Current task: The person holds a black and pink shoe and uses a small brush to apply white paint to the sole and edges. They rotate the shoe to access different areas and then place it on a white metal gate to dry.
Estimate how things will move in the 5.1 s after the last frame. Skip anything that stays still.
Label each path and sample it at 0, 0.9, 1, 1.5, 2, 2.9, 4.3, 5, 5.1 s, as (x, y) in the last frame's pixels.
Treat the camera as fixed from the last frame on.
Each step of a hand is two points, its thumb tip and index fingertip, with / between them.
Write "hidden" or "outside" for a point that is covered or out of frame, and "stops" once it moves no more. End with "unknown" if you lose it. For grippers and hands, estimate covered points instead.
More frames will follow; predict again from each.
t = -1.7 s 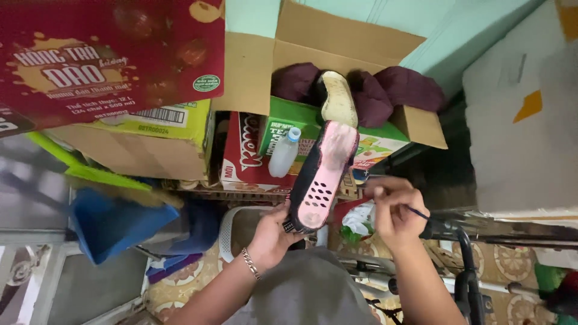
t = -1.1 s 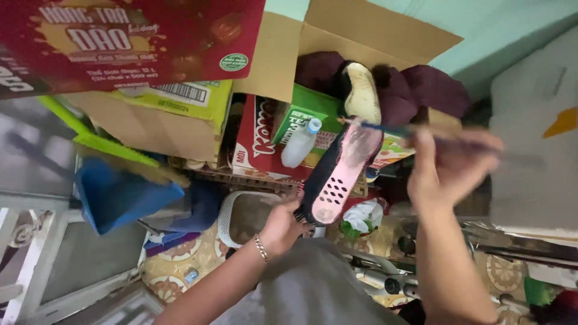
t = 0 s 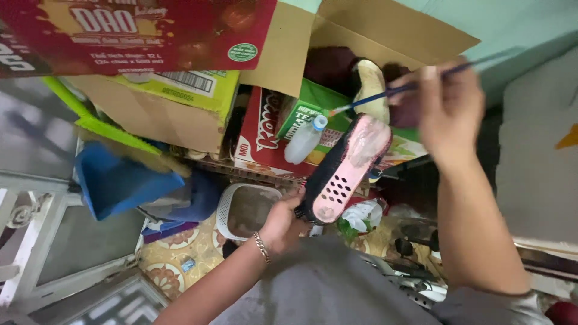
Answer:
small blue paintbrush: (414, 86) (439, 190) (430, 177) (422, 212) (432, 204) (443, 183) (445, 198) (488, 149) (484, 146)
left hand: (308, 187)/(313, 191) (305, 191)/(311, 188) (306, 191)/(312, 189) (303, 194)/(309, 186) (308, 189)/(316, 190) (306, 194)/(314, 189) (310, 185)/(316, 183) (309, 177)/(309, 172) (310, 177)/(307, 171)
right hand: (426, 69)/(421, 75) (411, 172)/(408, 193) (422, 172)/(420, 196) (405, 196)/(410, 221) (410, 189)/(412, 209) (448, 189)/(460, 201) (441, 185)/(439, 205) (508, 151)/(515, 161) (490, 140)/(501, 153)

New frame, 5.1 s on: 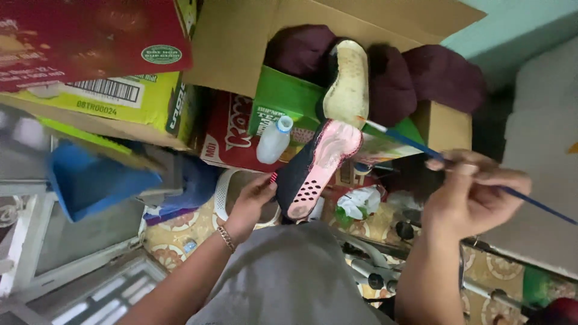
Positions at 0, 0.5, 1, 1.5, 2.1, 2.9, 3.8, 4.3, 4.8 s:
small blue paintbrush: (461, 167) (444, 128) (317, 87) (297, 87) (435, 114) (426, 121) (443, 117) (434, 112) (466, 128)
left hand: (276, 184)/(277, 174) (279, 181)/(281, 172) (278, 179)/(282, 168) (279, 180)/(283, 169) (281, 179)/(285, 167) (287, 175)/(288, 167) (290, 177)/(290, 169) (286, 180)/(285, 164) (351, 56)/(331, 76)
right hand: (469, 160)/(480, 178) (476, 127)/(494, 138) (300, 91)/(311, 86) (285, 98)/(292, 93) (474, 96)/(482, 106) (445, 108)/(453, 120) (454, 99)/(468, 112) (432, 101)/(443, 110) (496, 118)/(492, 137)

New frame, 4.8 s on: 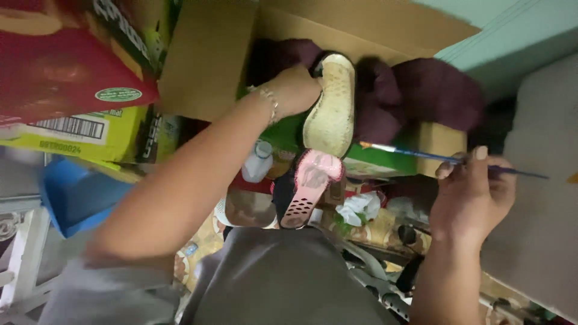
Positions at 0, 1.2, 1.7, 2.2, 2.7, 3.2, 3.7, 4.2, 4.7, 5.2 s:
black and pink shoe with peeled-back cream sole: (319, 164) (306, 238) (265, 283) (201, 324) outside outside outside outside outside outside
small blue paintbrush: (452, 160) (440, 297) outside outside outside outside outside outside outside outside
left hand: (330, 80)/(313, 98) (291, 185)/(309, 149) (191, 259)/(228, 209) outside/(82, 277) outside outside outside outside outside outside
right hand: (483, 152)/(479, 170) (478, 306)/(494, 318) outside outside outside outside outside outside outside outside

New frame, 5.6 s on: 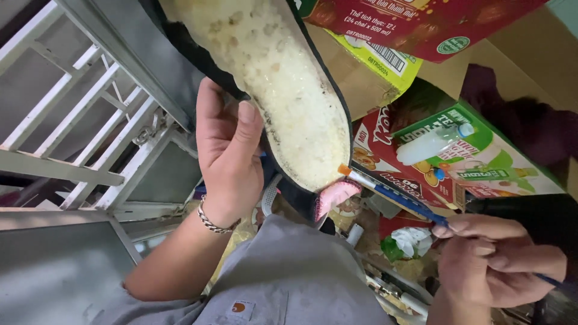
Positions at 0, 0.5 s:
left hand: (251, 104)/(248, 82) (259, 115)/(252, 112)
right hand: (501, 270)/(494, 263) (480, 228)/(502, 237)

